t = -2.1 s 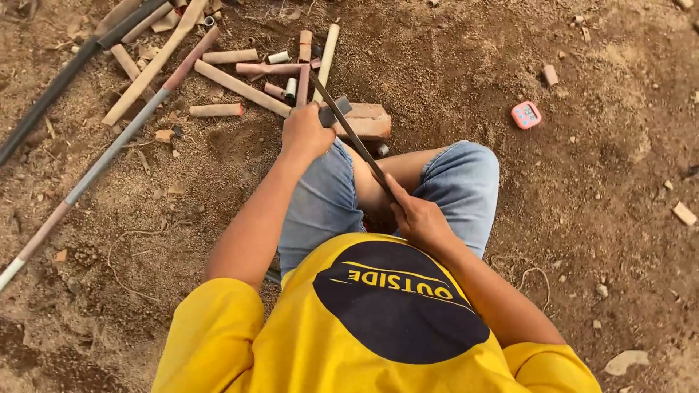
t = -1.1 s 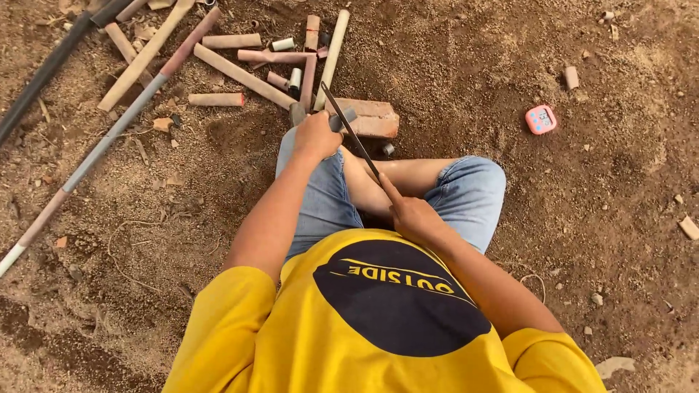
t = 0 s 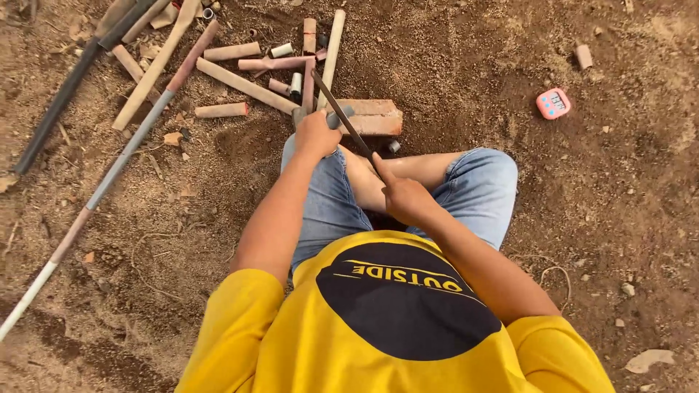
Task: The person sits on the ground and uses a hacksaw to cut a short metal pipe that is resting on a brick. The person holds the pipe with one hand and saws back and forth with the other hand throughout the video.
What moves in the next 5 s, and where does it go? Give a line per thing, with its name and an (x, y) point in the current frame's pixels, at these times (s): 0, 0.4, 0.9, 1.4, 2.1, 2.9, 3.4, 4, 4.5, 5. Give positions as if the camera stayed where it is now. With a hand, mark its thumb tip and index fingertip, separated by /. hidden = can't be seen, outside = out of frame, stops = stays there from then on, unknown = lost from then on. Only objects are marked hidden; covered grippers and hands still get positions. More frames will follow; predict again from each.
dark hacksaw blade: (345, 120) (343, 115) (344, 114) (343, 117) (353, 135) (340, 115) (348, 124) (338, 110) (341, 113) (354, 130)
right hand: (388, 188)/(378, 156) (386, 180)/(374, 147) (387, 181)/(373, 148) (385, 181)/(371, 149) (395, 205)/(384, 169) (383, 186)/(370, 152) (393, 192)/(378, 157) (383, 184)/(368, 146) (388, 190)/(372, 153) (397, 198)/(384, 162)

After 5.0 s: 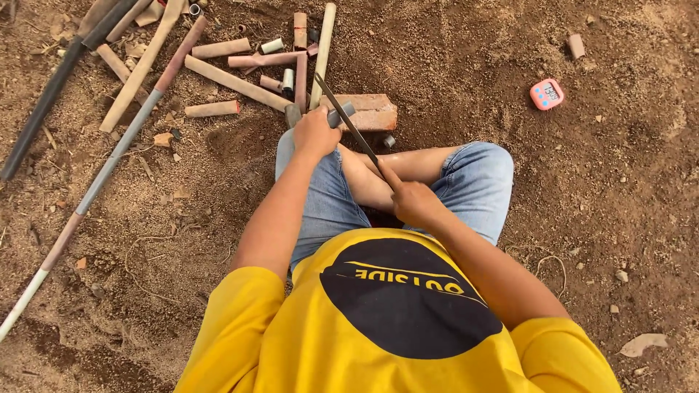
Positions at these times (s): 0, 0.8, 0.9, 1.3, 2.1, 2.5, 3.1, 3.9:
dark hacksaw blade: (353, 129) (339, 105) (343, 113) (336, 99) (363, 129) (344, 101) (346, 104) (366, 127)
left hand: (335, 130)/(329, 121) (341, 119)/(328, 114) (338, 119)/(326, 112) (332, 117)/(326, 112) (344, 118)/(331, 110) (341, 116)/(330, 103) (339, 120)/(331, 108) (350, 121)/(339, 117)
right hand: (397, 197)/(384, 161) (383, 176)/(369, 139) (387, 186)/(372, 149) (379, 167)/(368, 129) (395, 203)/(394, 161) (378, 182)/(376, 135) (385, 182)/(378, 140) (412, 190)/(400, 159)

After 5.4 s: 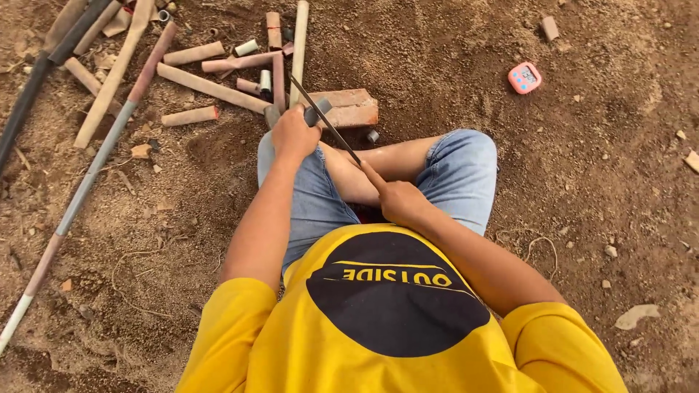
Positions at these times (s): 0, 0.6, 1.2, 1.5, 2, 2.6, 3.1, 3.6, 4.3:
dark hacksaw blade: (328, 124) (337, 138) (343, 139) (320, 115) (318, 110) (317, 107) (323, 111) (345, 137) (327, 117)
right hand: (384, 196)/(366, 159) (387, 205)/(370, 168) (394, 202)/(376, 169) (368, 181)/(351, 149) (367, 175)/(351, 142) (367, 179)/(350, 143) (376, 180)/(358, 146) (395, 197)/(376, 163) (376, 187)/(358, 150)

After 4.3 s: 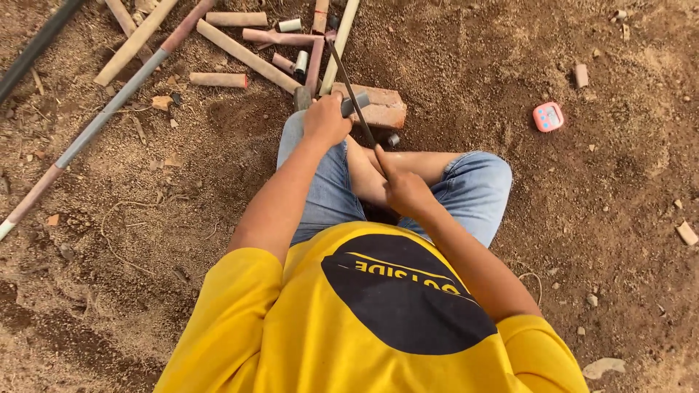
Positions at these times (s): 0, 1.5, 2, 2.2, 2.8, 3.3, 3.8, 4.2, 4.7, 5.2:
dark hacksaw blade: (356, 106) (351, 105) (354, 112) (356, 114) (351, 99) (344, 88) (348, 92) (367, 126) (361, 117) (353, 99)
right hand: (388, 186)/(379, 146) (384, 187)/(378, 149) (385, 180)/(380, 144) (392, 193)/(386, 157) (387, 174)/(381, 139) (384, 164)/(373, 131) (385, 168)/(376, 132) (402, 201)/(400, 162) (389, 198)/(389, 158) (383, 180)/(378, 141)

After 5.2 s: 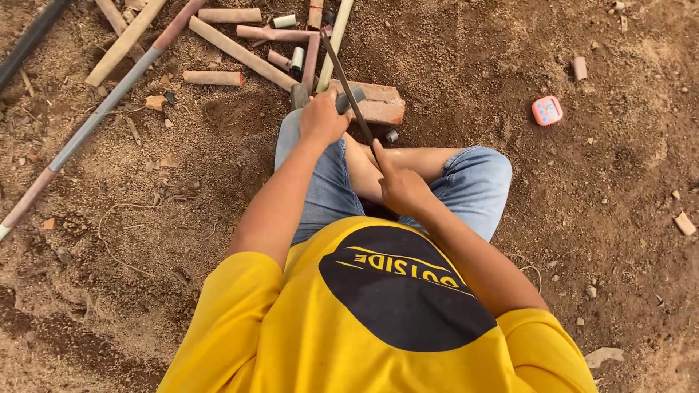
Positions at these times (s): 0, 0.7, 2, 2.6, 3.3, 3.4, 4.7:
dark hacksaw blade: (351, 99) (357, 110) (364, 119) (365, 122) (363, 118) (353, 101) (345, 88)
right hand: (385, 180)/(378, 141) (395, 189)/(389, 154) (400, 195)/(395, 160) (401, 197)/(395, 159) (399, 194)/(395, 156) (389, 186)/(385, 146) (377, 167)/(372, 132)

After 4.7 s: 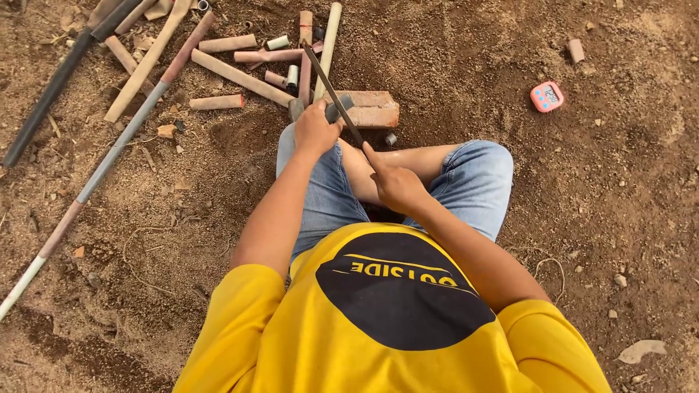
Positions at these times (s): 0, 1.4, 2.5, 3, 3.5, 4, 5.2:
dark hacksaw blade: (336, 102) (343, 106) (333, 100) (336, 103) (343, 111) (358, 130) (354, 129)
right hand: (376, 174)/(367, 141) (386, 191)/(382, 149) (370, 193)/(368, 143) (380, 194)/(373, 145) (389, 203)/(378, 157) (403, 212)/(397, 168) (398, 211)/(392, 168)

